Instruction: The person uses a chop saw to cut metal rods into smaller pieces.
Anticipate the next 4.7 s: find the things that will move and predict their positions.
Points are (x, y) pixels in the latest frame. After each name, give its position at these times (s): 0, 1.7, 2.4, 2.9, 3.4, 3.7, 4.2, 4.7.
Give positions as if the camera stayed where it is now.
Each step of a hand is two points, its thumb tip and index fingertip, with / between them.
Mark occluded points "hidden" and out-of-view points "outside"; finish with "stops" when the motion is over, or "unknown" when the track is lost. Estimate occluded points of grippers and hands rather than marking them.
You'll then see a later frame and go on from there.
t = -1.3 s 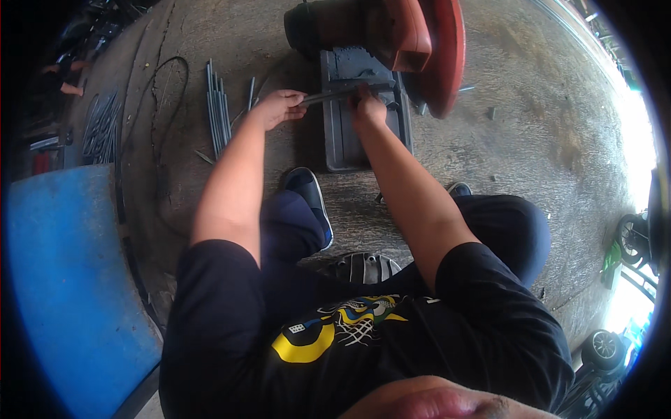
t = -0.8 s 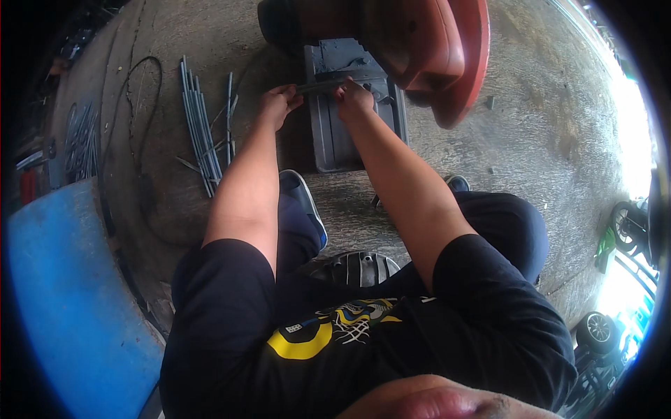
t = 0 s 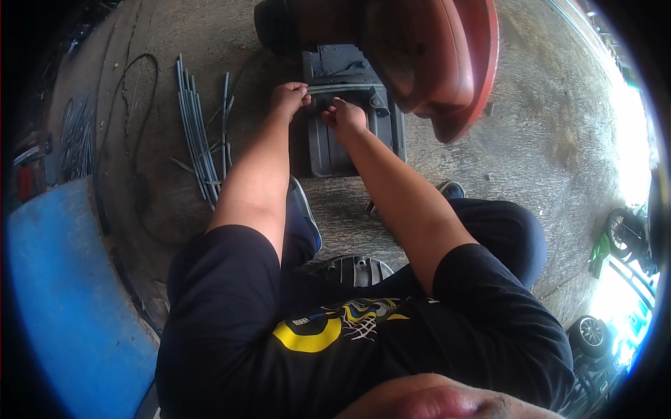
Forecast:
red chop saw head: (425, 52) (425, 52) (415, 40) (389, 46) (384, 81) (379, 75) (363, 70) (377, 80)
left hand: (304, 88)/(307, 86) (272, 84)/(275, 87) (310, 86)/(300, 81) (313, 90)/(305, 82) (308, 99)/(303, 89) (305, 99)/(306, 86) (288, 101)/(288, 91) (306, 107)/(305, 107)
right hand: (334, 98)/(333, 101) (293, 103)/(291, 98) (498, 20)/(494, 13) (466, 33)/(496, 2) (436, 112)/(473, 93) (430, 119)/(467, 97) (416, 118)/(454, 94) (422, 130)/(459, 110)

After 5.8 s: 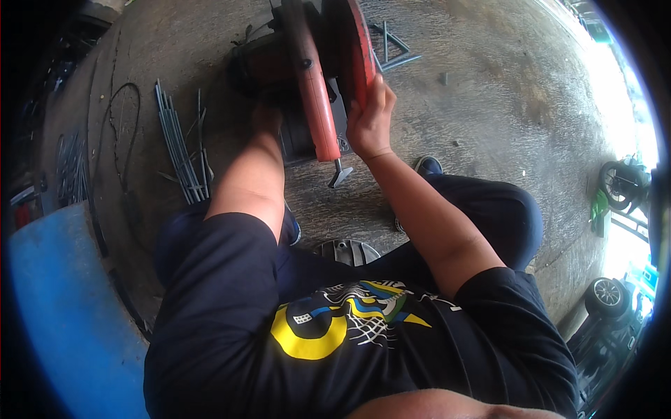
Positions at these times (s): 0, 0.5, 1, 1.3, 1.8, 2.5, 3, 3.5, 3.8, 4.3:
short metal rod: hidden hidden hidden hidden hidden hidden (275, 86) (275, 86) (275, 86) (291, 74)
short metal rod: hidden hidden hidden hidden hidden hidden (276, 89) (276, 89) (276, 89) (292, 77)
red chop saw head: (312, 63) (310, 72) (311, 77) (316, 74) (316, 70) (306, 61) (293, 41) (315, 15) outside (361, 8)
left hand: (272, 107)/(273, 107) (277, 113)/(276, 115) (303, 120)/(304, 121) (315, 133)/(317, 135) (322, 151)/(324, 153) (329, 166)/(335, 168) (278, 132)/(282, 137) (261, 113)/(262, 114) (265, 101)/(266, 103) (258, 98)/(258, 101)
right hand: (357, 104)/(380, 76) (355, 104)/(380, 76) (352, 101)/(380, 75) (356, 100)/(383, 75) (358, 102)/(382, 77) (353, 85)/(379, 54) (336, 43)/(366, 14) outside outside (399, 35)/(402, 34)

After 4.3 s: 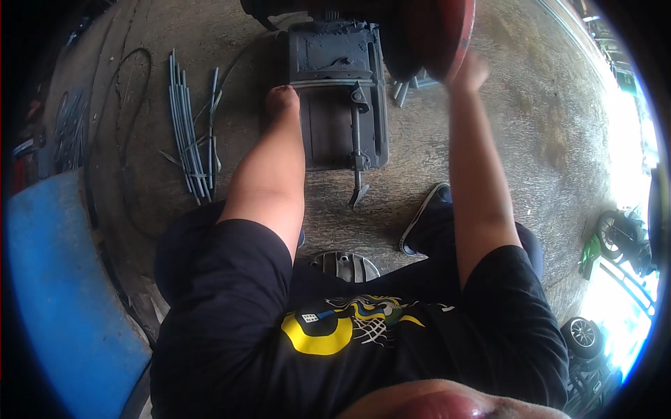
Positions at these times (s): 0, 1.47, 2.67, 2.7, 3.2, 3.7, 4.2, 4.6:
short metal rod: (331, 82) (328, 74) stops
left hand: (279, 89)/(278, 91) (290, 78)/(285, 86) (279, 79)/(278, 87) (278, 79)/(278, 87) stops
right hand: (446, 55)/(449, 54) (375, 90)/(375, 81) (369, 85)/(373, 81) (369, 85)/(373, 82) (369, 87)/(371, 82) (394, 100)/(403, 93) (368, 88)/(366, 84) (368, 86)/(367, 84)

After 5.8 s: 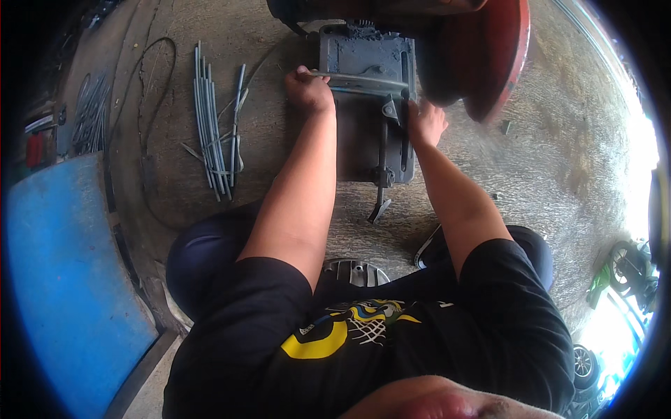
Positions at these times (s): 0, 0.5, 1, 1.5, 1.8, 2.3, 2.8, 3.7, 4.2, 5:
short metal rod: (360, 79) (299, 108) (277, 126) stops
short metal rod: (360, 91) (360, 91) (360, 91) (362, 91) (365, 91) (357, 92) (361, 92) (365, 88) (372, 87) (377, 168)
red chop saw head: (461, 37) (461, 37) (461, 37) (461, 37) (461, 37) (461, 37) (461, 37) (461, 37) (463, 58) (421, 64)
left hand: (300, 67)/(306, 69) (244, 121)/(250, 124) (254, 130)/(248, 131) (321, 85)/(318, 87) (323, 85)/(318, 87) (314, 86)/(309, 90) (316, 87)/(312, 91) (313, 87)/(309, 91) (309, 89)/(307, 92) (352, 166)/(353, 166)
right hand: (409, 104)/(429, 100) (414, 105)/(422, 108) (405, 101)/(410, 102) (401, 103)/(408, 102) (403, 101)/(409, 101) (421, 105)/(428, 105) (428, 105)/(434, 105) (461, 73)/(460, 81) (513, 3)/outside (447, 122)/(490, 86)

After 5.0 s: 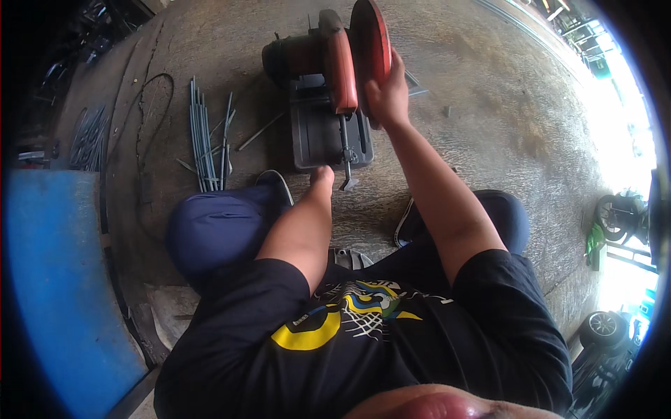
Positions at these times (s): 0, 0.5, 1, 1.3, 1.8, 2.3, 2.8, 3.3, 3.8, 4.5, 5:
short metal rod: (320, 97) (320, 97) (320, 97) (320, 97) (320, 97) (320, 97) (320, 97) (320, 97) (320, 97) (320, 97) (310, 78)
red chop saw head: (339, 58) (316, 61) (318, 66) (317, 71) (321, 76) (319, 74) (327, 56) (334, 30) (321, 22) stops
vise screw with T-handle: (349, 183) (334, 185) (338, 184) (337, 184) (338, 185) (337, 184) (340, 186) (340, 186) (338, 184) (337, 179) (337, 179)
left hand: (311, 167)/(312, 170) (326, 172)/(331, 178) (331, 176)/(342, 183) (332, 177)/(341, 184) (331, 182)/(344, 185) (334, 182)/(345, 184) (304, 157)/(302, 159) (298, 157)/(299, 161) (329, 182)/(341, 181) (319, 117)/(313, 105) (326, 107)/(329, 95)
right hand: (358, 78)/(378, 46) (358, 94)/(375, 61) (358, 102)/(375, 70) (356, 110)/(374, 80) (357, 117)/(375, 90) (357, 118)/(375, 90) (358, 76)/(377, 55) (355, 5)/outside (357, 8)/outside stops

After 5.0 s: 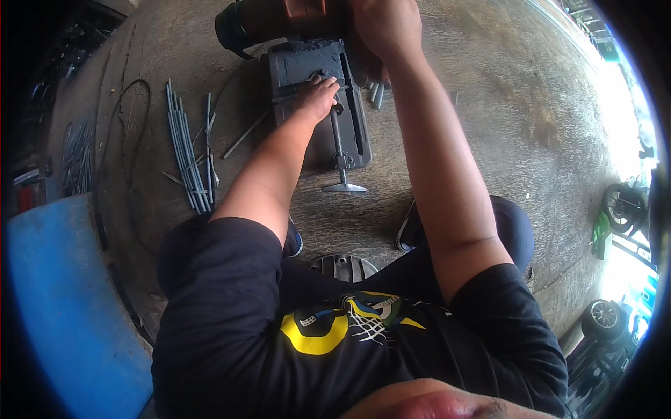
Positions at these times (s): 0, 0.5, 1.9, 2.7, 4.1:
red chop saw head: (317, 19) (319, 19) (332, 20) (327, 21) (347, 20)
left hand: (335, 102)/(338, 89) (342, 109)/(337, 97) (300, 96)/(299, 89) (276, 104)/(273, 101) (274, 110)/(262, 110)

